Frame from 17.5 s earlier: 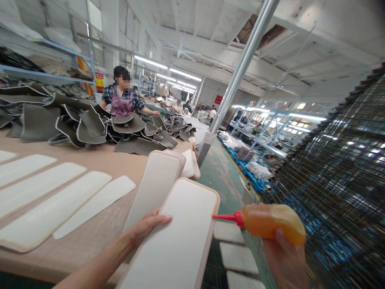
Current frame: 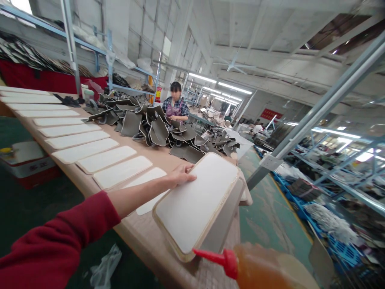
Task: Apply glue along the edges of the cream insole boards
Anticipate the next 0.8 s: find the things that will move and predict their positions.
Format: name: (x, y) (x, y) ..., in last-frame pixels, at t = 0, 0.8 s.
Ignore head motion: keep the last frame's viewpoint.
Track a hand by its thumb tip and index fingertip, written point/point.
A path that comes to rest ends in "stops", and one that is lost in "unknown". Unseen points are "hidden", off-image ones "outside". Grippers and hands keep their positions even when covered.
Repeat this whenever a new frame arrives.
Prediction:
amber glue bottle with red nozzle: (268, 271) (240, 246)
right hand: (277, 240)/(270, 226) (249, 249)/(256, 233)

